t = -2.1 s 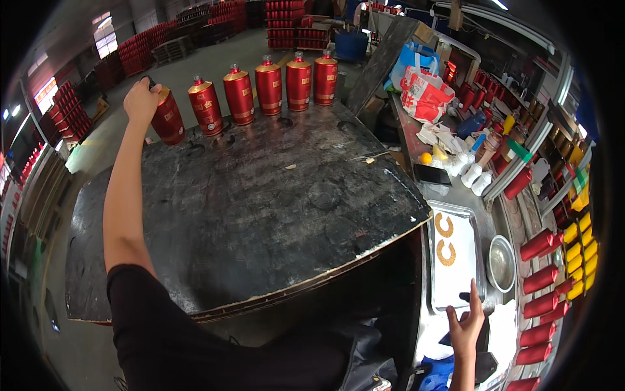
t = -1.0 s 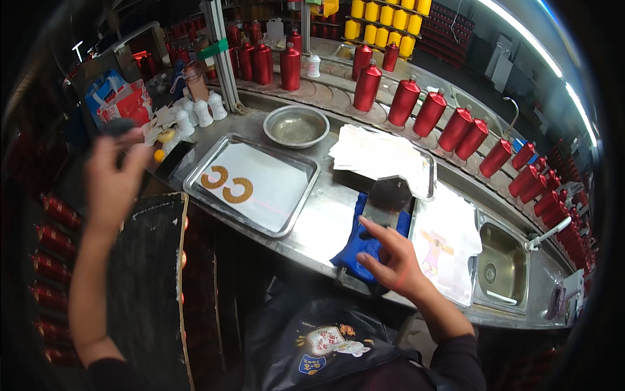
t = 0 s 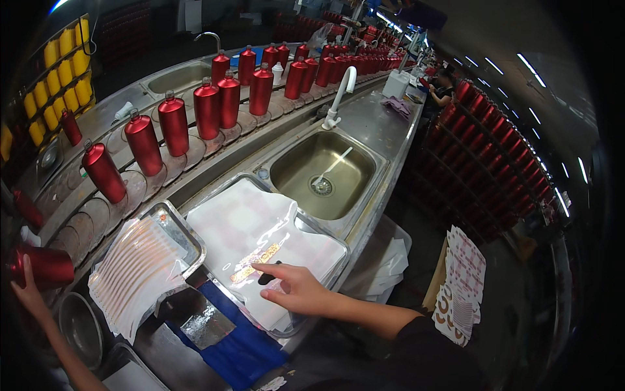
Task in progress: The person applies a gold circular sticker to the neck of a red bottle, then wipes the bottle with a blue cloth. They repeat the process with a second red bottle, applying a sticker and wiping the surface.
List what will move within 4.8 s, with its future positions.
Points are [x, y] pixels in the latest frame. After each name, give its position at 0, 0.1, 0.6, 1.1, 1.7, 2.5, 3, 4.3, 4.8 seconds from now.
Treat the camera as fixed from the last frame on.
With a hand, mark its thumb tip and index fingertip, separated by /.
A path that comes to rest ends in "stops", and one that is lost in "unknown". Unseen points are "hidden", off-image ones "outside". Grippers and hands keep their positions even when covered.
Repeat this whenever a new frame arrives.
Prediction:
plain red bottle: [49, 281] [51, 289] [161, 389] outside [146, 390] [155, 375] stops
small blue squeegee: hidden hidden hidden hidden [329, 316] [330, 321] [426, 329] [460, 322] [459, 320]
sheet of gold C-shaped stickers: hidden hidden hidden hidden hidden hidden [452, 299] [464, 296] [463, 298]
striped decal sheet: [463, 311] [463, 311] [463, 311] [463, 311] [463, 311] [463, 311] [463, 311] [475, 294] [477, 296]
right hand: [263, 295]/[252, 264] [242, 311]/[227, 274] outside/[175, 349] outside/[172, 368] [299, 292]/[286, 279] [304, 292]/[295, 277] [439, 312]/[440, 312] [472, 304]/[473, 302] [476, 302]/[477, 299]

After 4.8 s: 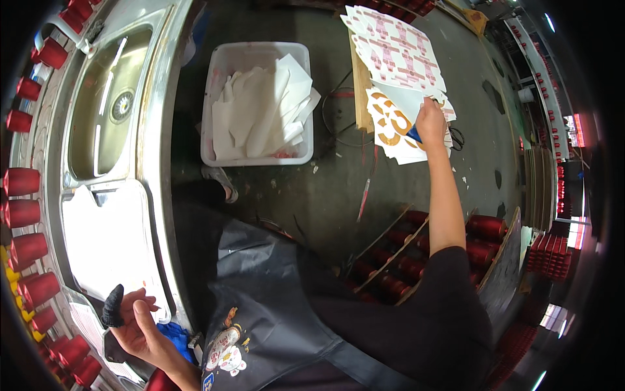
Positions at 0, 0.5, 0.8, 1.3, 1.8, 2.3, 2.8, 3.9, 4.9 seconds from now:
small blue squeegee: [414, 133] [363, 164] [351, 176] [324, 238] [391, 173] [414, 155] [418, 146] [404, 147] [418, 144]
sheet of gold C-shaped stickers: [405, 103] [369, 110] [350, 112] [239, 204] [230, 215] [230, 215] [233, 215] [359, 160] [358, 146]
sheet of gold C-shaped stickers: hidden hidden hidden [398, 127] [389, 123] [395, 123] [401, 111] [387, 109] [396, 115]
striped decal sheet: [425, 96] [422, 112] [422, 112] [422, 112] [422, 112] [422, 112] [418, 101] stops
left hand: [133, 302]/[122, 290] [197, 254]/[187, 233] [219, 213]/[229, 201] [232, 220]/[226, 196] [226, 234]/[220, 209] [224, 234]/[216, 210] [225, 233]/[218, 208] [349, 167]/[348, 147] [326, 145]/[327, 129]
right hand: [427, 105]/[427, 99] [379, 140]/[382, 130] [371, 150]/[371, 136] [313, 213]/[315, 192] [392, 147]/[399, 142] [408, 129]/[411, 130] [420, 114]/[423, 119] [401, 123]/[403, 133] [405, 119]/[407, 128]

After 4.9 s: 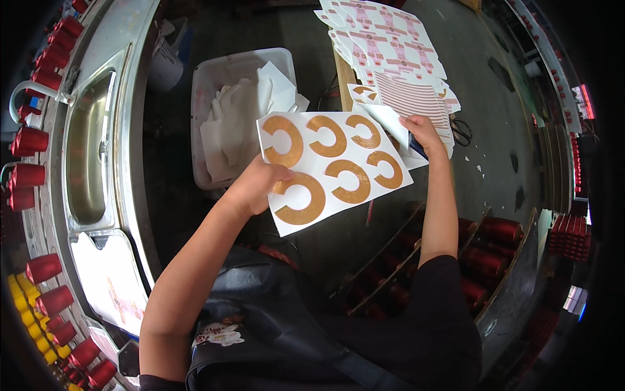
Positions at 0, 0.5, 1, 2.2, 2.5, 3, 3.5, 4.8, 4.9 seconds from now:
small blue squeegee: [417, 147] [421, 147] [436, 136] [324, 273] [298, 249] [189, 202] [127, 97] [130, 329] [133, 330]
sheet of gold C-shaped stickers: [332, 168] [347, 150] [350, 150] [276, 165] [178, 174] [103, 208] [108, 122] [76, 224] [76, 224]
sheet of gold C-shaped stickers: [386, 117] [381, 111] [366, 105] [200, 144] [291, 198] [105, 174] [129, 150] hidden hidden
left hand: [292, 174]/[297, 152] [321, 154]/[325, 137] [322, 155]/[325, 138] [240, 177]/[242, 149] [159, 239]/[156, 200] [108, 260]/[108, 236] outside outside outside
right hand: [399, 119]/[403, 129] [405, 117]/[408, 126] [437, 101]/[441, 106] [294, 245]/[297, 232] [284, 198]/[263, 208] [138, 176]/[141, 173] [106, 104]/[112, 97] [106, 323]/[121, 336] [110, 326]/[123, 336]

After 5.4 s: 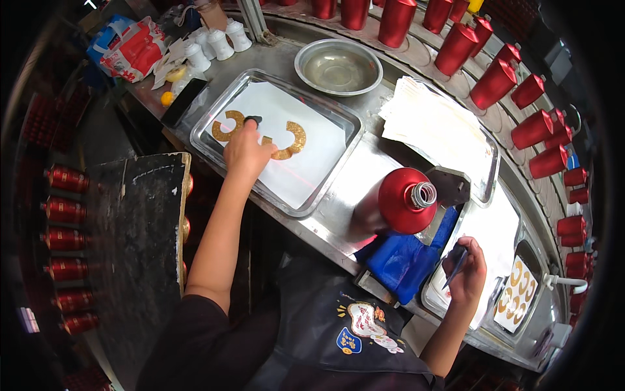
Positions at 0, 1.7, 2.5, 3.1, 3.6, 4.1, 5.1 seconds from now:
plain red bottle: [394, 205] [409, 189] [420, 197] [388, 195] stops
small blue squeegee: [455, 264] hidden hidden hidden [368, 329] [397, 287] [411, 250]
gold C-shaped sticker: [289, 143] [271, 116] [290, 119] [298, 152] [370, 251] [387, 249] [399, 210]
left hand: [271, 147]/[256, 130] [259, 101]/[245, 104] [285, 109]/[271, 108] [289, 137]/[270, 122] [362, 245]/[368, 179] [362, 228]/[360, 183] [392, 209]/[391, 160]
right hand: [475, 240]/[464, 241] [442, 175]/[435, 161] [458, 191]/[450, 174] [373, 221]/[435, 186] [365, 291]/[365, 247] [411, 242]/[435, 217] [419, 204]/[464, 169]

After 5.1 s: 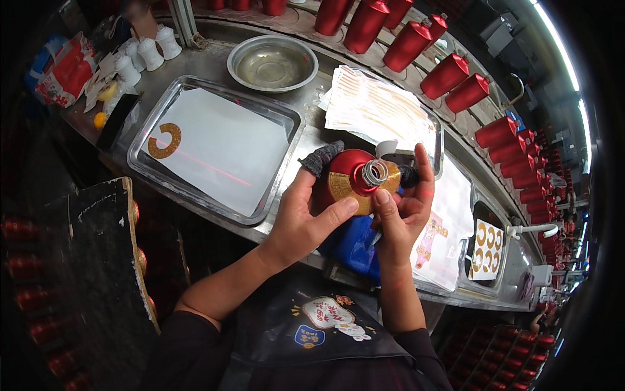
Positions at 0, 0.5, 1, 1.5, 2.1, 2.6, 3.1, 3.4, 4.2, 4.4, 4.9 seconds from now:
left hand: [352, 199]/[343, 150] [350, 192]/[344, 149] [339, 186]/[341, 148] [336, 176]/[342, 147] [336, 178]/[341, 147] [343, 182]/[344, 148] [340, 175]/[343, 148] [349, 197]/[339, 148] [360, 211]/[346, 154] [362, 207]/[348, 154] [346, 207]/[327, 157]
right hand: [378, 189]/[417, 148] [368, 193]/[409, 145] [358, 200]/[409, 145] [353, 203]/[402, 146] [361, 202]/[404, 146] [361, 201]/[403, 146] [373, 193]/[401, 145] [371, 195]/[399, 145] [375, 194]/[399, 142] [381, 194]/[402, 139] [373, 196]/[401, 141]

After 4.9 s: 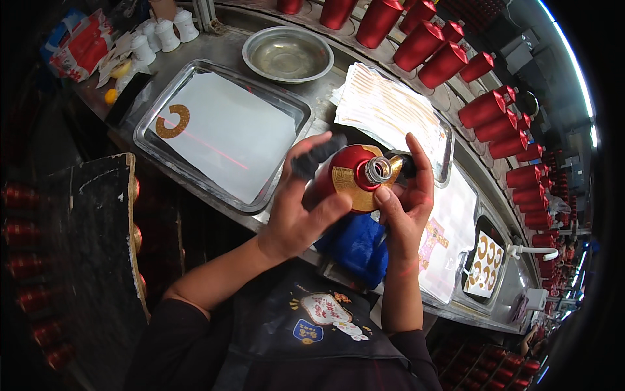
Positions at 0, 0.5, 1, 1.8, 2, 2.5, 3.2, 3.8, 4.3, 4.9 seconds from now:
plain red bottle: [350, 181] [352, 182] [345, 178] [335, 183] [338, 184] [339, 183] [343, 184] [341, 183] [341, 185] [340, 188]
small blue squeegee: hidden hidden [368, 224] [375, 228] [378, 232] [374, 237] [375, 231] hidden hidden [391, 178]
gold C-shaped sticker: [363, 194] [360, 193] [354, 185] [338, 195] [339, 194] [350, 191] [353, 193] [353, 188] [354, 191] [356, 197]
left hand: [347, 198]/[334, 147] [342, 213]/[338, 177] [354, 226]/[348, 186] [334, 222]/[341, 143] [336, 228]/[345, 147] [342, 198]/[344, 141] [347, 196]/[348, 144] [345, 200]/[345, 152] [346, 197]/[345, 151] [347, 201]/[341, 146]
right hand: [376, 190]/[409, 139] [373, 184]/[407, 136] [372, 172]/[394, 128] [370, 183]/[391, 132] [371, 185]/[393, 134] [375, 189]/[394, 150] [367, 182]/[366, 160] [355, 194]/[364, 172] [373, 175]/[365, 171] [382, 172]/[393, 160]

